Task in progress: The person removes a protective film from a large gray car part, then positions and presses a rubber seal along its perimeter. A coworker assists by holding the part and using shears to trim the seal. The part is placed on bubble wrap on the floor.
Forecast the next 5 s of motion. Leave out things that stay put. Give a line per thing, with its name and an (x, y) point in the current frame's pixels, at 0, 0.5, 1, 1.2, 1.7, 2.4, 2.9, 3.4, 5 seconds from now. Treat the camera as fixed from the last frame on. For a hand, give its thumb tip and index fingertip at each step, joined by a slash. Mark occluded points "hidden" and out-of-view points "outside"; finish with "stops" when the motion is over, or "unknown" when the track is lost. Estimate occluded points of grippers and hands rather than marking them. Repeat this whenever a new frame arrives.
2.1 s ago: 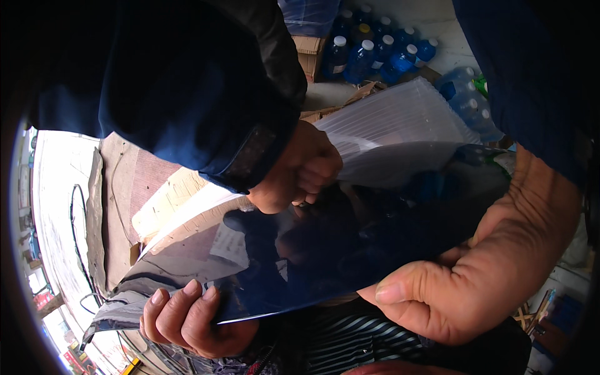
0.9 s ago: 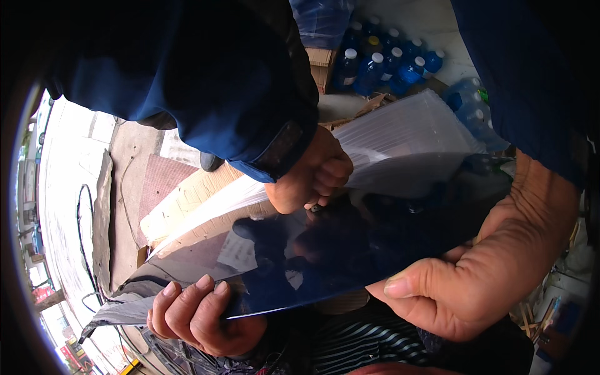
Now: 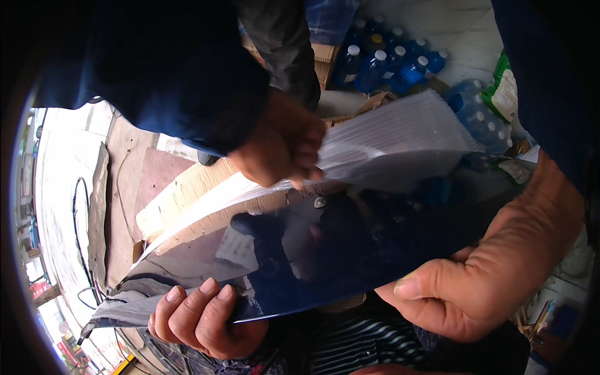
car hood with dark blue top and gray underside: (323, 244) (325, 254) (320, 198) (314, 193) (340, 282) (303, 288) (280, 290) (210, 270) hidden
left hand: (261, 283)/(217, 291) (252, 283)/(220, 293) (222, 228)/(187, 218) (213, 240)/(188, 229) (291, 355)/(291, 350) outside/(298, 371) (318, 365)/(326, 344) (247, 259)/(247, 246) (217, 326)/(211, 328)
right hand: (411, 281)/(384, 273) (416, 280)/(384, 277) (359, 200)/(348, 190) (348, 180)/(340, 177) (420, 196)/(415, 192) (411, 230)/(409, 228) (405, 228)/(401, 224) (350, 257)/(334, 261) unknown

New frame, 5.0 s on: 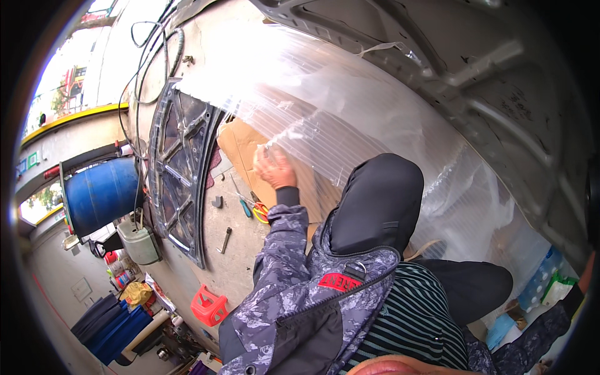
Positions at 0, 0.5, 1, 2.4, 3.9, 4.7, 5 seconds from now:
car hood with dark blue top and gray underside: hidden (477, 61) (527, 121) (559, 152) (544, 136) (533, 115) (532, 114)
left hand: (277, 153)/(266, 148) (286, 94)/(269, 82) (538, 155)/(534, 152) (573, 165)/(572, 168) (553, 180)/(559, 183) (558, 187)/(560, 170) (561, 188)/(560, 166)

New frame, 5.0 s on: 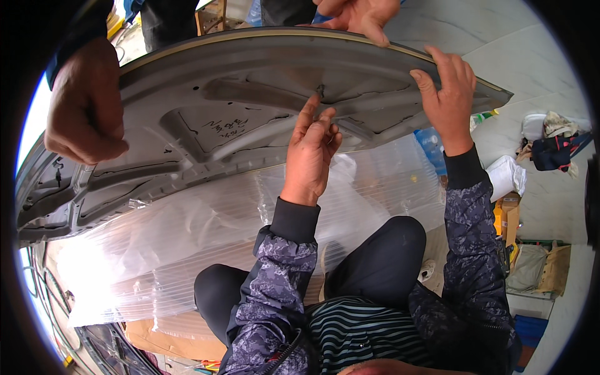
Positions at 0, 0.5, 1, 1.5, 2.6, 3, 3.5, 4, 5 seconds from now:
car hood with dark blue top and gray underside: (239, 112) (245, 121) (270, 107) (250, 105) (250, 105) (250, 105) (250, 105) (250, 105) (237, 107)
left hand: (326, 119)/(315, 99) (323, 119)/(318, 104) (315, 113)/(299, 98) (292, 105)/(294, 88) (303, 103)/(304, 88) (303, 101)/(307, 86) (302, 100)/(308, 85) (298, 101)/(305, 88) (182, 60)/(183, 28)
right hand: (412, 71)/(426, 49) (411, 73)/(424, 51) (427, 79)/(446, 65) (348, 104)/(329, 94) (342, 99)/(320, 88) (342, 99)/(324, 87) (341, 98)/(325, 86) (342, 100)/(324, 87) (321, 93)/(320, 98)

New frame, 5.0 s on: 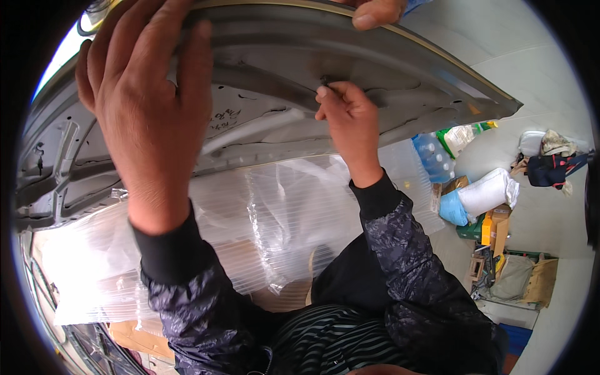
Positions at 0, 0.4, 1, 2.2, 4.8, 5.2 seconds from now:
car hood with dark blue top and gray underside: (234, 98) (223, 102) (223, 102) (129, 129) (137, 133) (148, 120)
left hand: (183, 36)/(189, 0) (330, 135)/(328, 102) (324, 130)/(323, 94) (221, 191)/(224, 182) (223, 216)/(217, 206) (230, 208)/(224, 201)
right hand: (324, 90)/(323, 95) (347, 97)/(338, 83) (341, 96)/(333, 79) (301, 24)/outside (303, 7)/outside (302, 7)/outside

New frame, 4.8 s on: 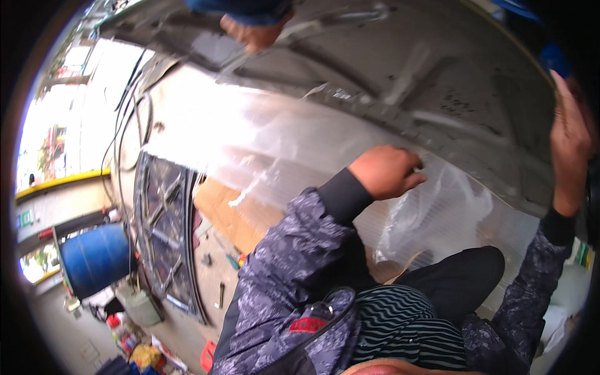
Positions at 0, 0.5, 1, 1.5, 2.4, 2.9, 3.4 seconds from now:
car hood with dark blue top and gray underside: (394, 66) (417, 66) (419, 68) (390, 65) (389, 63) (396, 63) (399, 66)
left hand: (422, 179)/(417, 167) (424, 176)/(418, 167) (421, 168)/(415, 163) (399, 131)/(396, 128) (340, 112)/(341, 108) (331, 97)/(333, 99) (312, 100)/(316, 104)
right hand: (558, 97)/(553, 76) (558, 96)/(554, 68) (557, 95)/(553, 72) (555, 96)/(554, 92) (555, 96)/(560, 84) unknown

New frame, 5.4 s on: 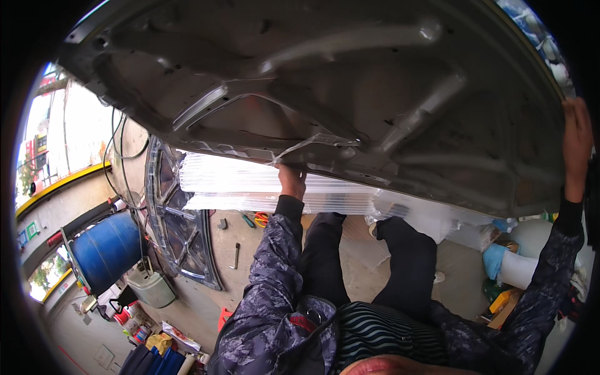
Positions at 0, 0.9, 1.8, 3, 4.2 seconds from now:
car hood with dark blue top and gray underside: (342, 94) (429, 131) (443, 133) (470, 181) (454, 165)
left hand: (277, 161)/(290, 154) (306, 134)/(319, 144) (303, 117)/(312, 119) (306, 121)/(330, 122) (274, 149)/(291, 161)
right hand: (570, 104)/(569, 94) (587, 158)/(586, 155) (574, 248)/(574, 243) (556, 292)/(555, 288) (560, 236)/(556, 233)

